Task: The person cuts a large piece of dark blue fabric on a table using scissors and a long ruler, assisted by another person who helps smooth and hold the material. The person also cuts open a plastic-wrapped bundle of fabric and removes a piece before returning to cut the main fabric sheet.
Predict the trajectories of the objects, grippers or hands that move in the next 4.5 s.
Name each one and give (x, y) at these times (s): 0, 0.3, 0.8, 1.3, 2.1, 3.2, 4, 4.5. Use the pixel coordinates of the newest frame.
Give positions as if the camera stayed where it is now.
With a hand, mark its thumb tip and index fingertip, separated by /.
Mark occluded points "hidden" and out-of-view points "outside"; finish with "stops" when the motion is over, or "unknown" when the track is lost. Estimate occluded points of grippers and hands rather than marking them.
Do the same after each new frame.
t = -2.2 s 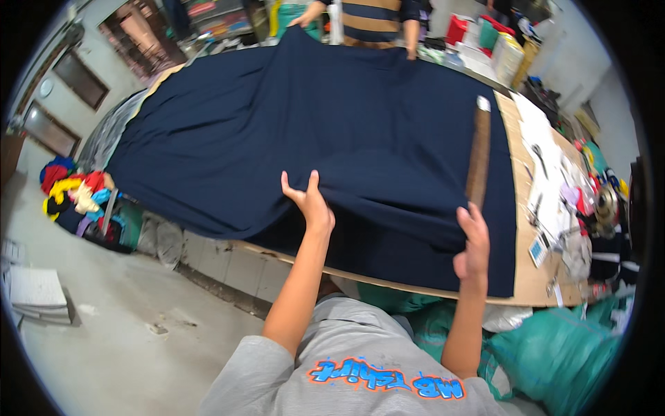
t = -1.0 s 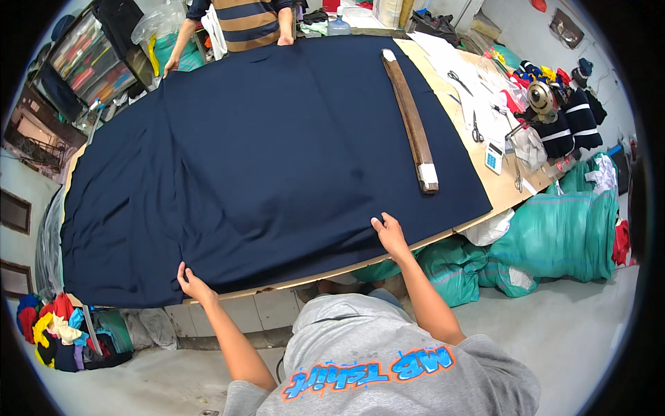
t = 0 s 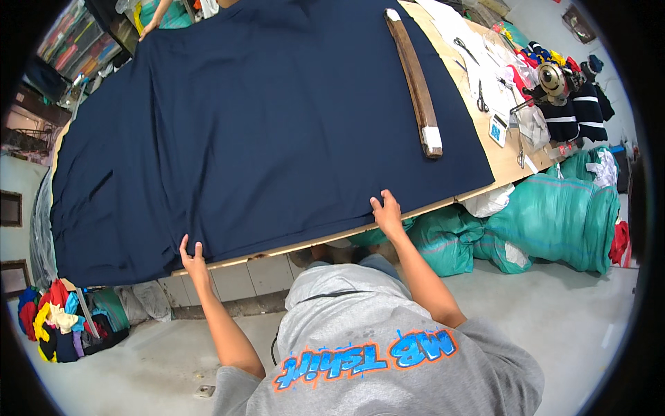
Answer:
large navy fabric sheet: (260, 130) (259, 138) (260, 135) (262, 142) (260, 139) (269, 139) (235, 132) (235, 132)
left hand: (195, 244)/(187, 235) (185, 256)/(178, 247) (187, 258)/(179, 249) (187, 258)/(178, 250) (179, 260)/(169, 252) (189, 255)/(182, 248) (286, 200)/(268, 192) (338, 194)/(319, 185)
right hand: (372, 198)/(382, 194) (381, 197)/(388, 196) (382, 201)/(389, 201) (381, 203)/(384, 210) (377, 204)/(382, 211) (374, 208)/(381, 208) (408, 150)/(420, 125) (409, 149)/(417, 117)

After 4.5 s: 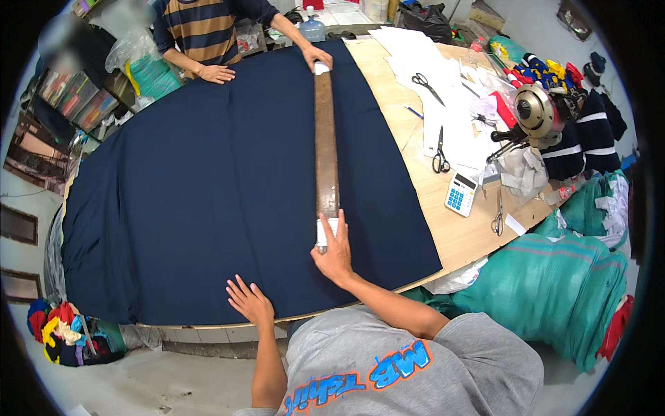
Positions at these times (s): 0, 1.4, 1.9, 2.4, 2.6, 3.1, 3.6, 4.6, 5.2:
large navy fabric sheet: (229, 187) (229, 187) (229, 187) (229, 187) (229, 187) (123, 234) (144, 225) (98, 250) (104, 249)
long brown bar with white ends: (326, 151) (219, 156) stops
black-handled scissors: (439, 154) (439, 143) (178, 342) (168, 382) (137, 369) (84, 323) (85, 307) (74, 311) (88, 305)
left hand: (252, 285)/(236, 275) (283, 287)/(267, 271) (170, 331)/(176, 325) (164, 374)/(170, 367) (132, 361)/(137, 352) (84, 315)/(90, 320) (88, 308)/(90, 310) (76, 307)/(79, 310) (92, 303)/(92, 305)
right hand: (317, 246)/(321, 212) (437, 148)/(440, 147) (193, 342)/(190, 334) (160, 321)/(159, 318) (144, 314)/(143, 305) (167, 301)/(169, 299) (179, 307)/(189, 302) (144, 316)/(151, 317) (141, 312)/(144, 318)

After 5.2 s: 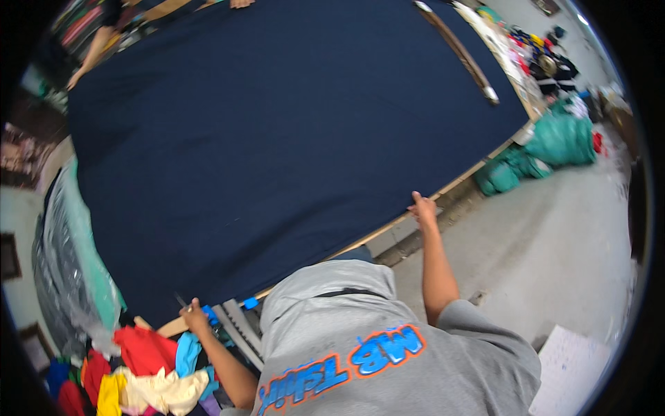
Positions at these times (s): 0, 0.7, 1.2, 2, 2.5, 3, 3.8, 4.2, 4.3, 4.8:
large navy fabric sheet: (301, 130) (284, 147) (259, 144) (254, 138) stops
black-handled scissors: (186, 307) (178, 313) (188, 316) (227, 203) (224, 203) (226, 204) (256, 224) (275, 239) (291, 237) (339, 197)
left hand: (194, 297)/(189, 304) (185, 313)/(180, 313) (189, 313)/(185, 314) (229, 193)/(237, 204) (225, 194)/(235, 203) (227, 195)/(237, 204) (243, 214)/(254, 210) (252, 241)/(250, 227) (234, 257)/(226, 244) (214, 307)/(207, 309)
right hand: (415, 191)/(413, 202) (416, 197)/(416, 208) (419, 200)/(421, 209) (233, 134)/(226, 128) (304, 204)/(303, 205) (235, 132)/(234, 128) (368, 234)/(370, 232) (285, 251)/(287, 251) (300, 248)/(302, 247) (344, 206)/(346, 205)

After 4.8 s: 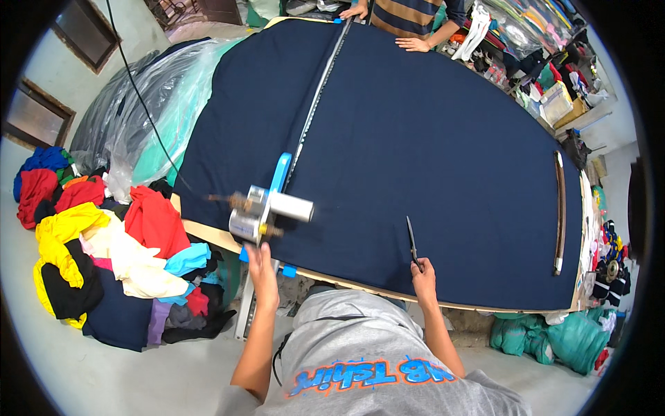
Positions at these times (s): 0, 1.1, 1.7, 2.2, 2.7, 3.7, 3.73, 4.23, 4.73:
black-handled scissors: (415, 255) (404, 251) (332, 231) (308, 272) (326, 203) (417, 247) (416, 248) (421, 252) (420, 241)
long metal cutting rail: (310, 120) (310, 120) (294, 162) (285, 166) (288, 160) (298, 165) stops
navy fabric strip: hidden (235, 142) (235, 142) (235, 142) (235, 142) (248, 114) (249, 111) (271, 64) (123, 121)
left hand: (263, 248)/(249, 244) (305, 210)/(309, 198) (236, 302)/(244, 316) (216, 307)/(227, 330) (213, 307)/(226, 330) (232, 187)/(226, 190) (231, 178)/(225, 181) outside unknown
right hand: (413, 263)/(413, 264) (393, 267)/(402, 259) (322, 246)/(337, 240) (310, 280)/(313, 268) (317, 216)/(328, 215) (413, 265)/(423, 252) (411, 266)/(422, 253) (414, 265)/(421, 256) (411, 259)/(418, 250)

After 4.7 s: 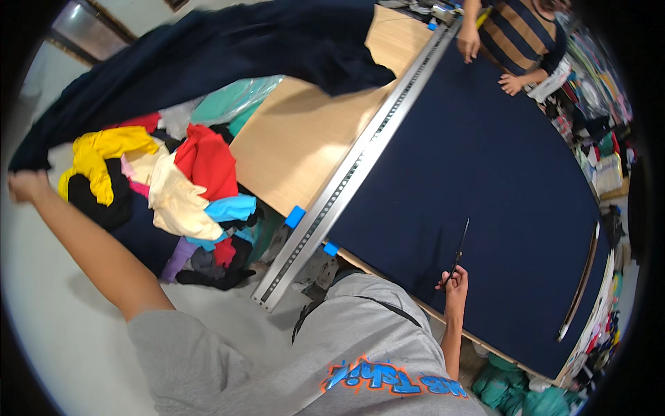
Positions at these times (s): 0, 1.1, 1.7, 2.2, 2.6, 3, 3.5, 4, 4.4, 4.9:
black-handled scissors: (457, 258) (337, 232) (408, 239) (478, 243) (471, 275) (479, 243) (457, 251) (455, 251) (453, 250) (481, 233)
navy fabric strip: (197, 57) (181, 182) stops
left hand: (12, 163)/(16, 162) (168, 237)/(170, 234) (349, 297)/(335, 300) (371, 329)/(361, 336) (375, 369)/(369, 364) outside outside (394, 276)/(370, 278) (400, 274)/(359, 275) (409, 270)/(356, 270)
right hand: (445, 272)/(453, 265) (330, 254)/(339, 244) (398, 257)/(415, 246) (470, 257)/(480, 248) (470, 291)/(474, 280) (474, 261)/(481, 248) (457, 271)/(467, 253) (455, 269)/(463, 251) (455, 269)/(464, 251) (475, 247)/(484, 239)

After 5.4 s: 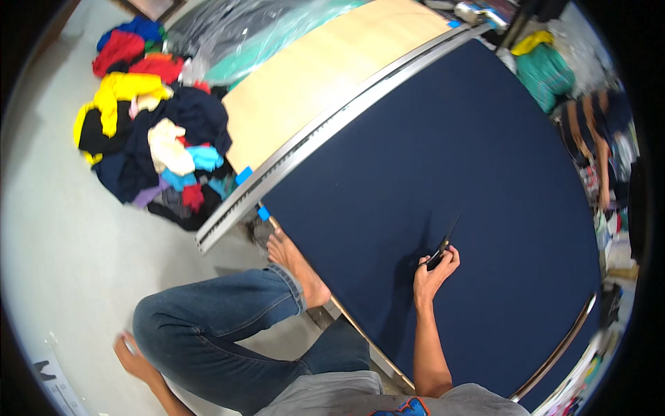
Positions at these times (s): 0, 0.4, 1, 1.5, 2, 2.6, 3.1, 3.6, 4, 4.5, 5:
black-handled scissors: (443, 246) (426, 247) (432, 261) (437, 258) (428, 181) (338, 56) outside (334, 6) outside outside (214, 13)
left hand: (129, 337)/(121, 334) (134, 346)/(115, 329) (154, 381)/(129, 362) (144, 377)/(131, 360) (177, 340)/(189, 347) (166, 117)/(179, 128) (151, 157)/(162, 170) (172, 55)/(175, 61) (163, 28)/(166, 33) (170, 32)/(173, 36) (199, 34)/(199, 39)
right hand: (428, 257)/(440, 253) (411, 254)/(430, 244) (415, 261)/(441, 258) (419, 267)/(441, 254) (408, 187)/(430, 193) (326, 60)/(344, 61) outside (322, 5)/(336, 8) outside outside (209, 14)/(215, 13)

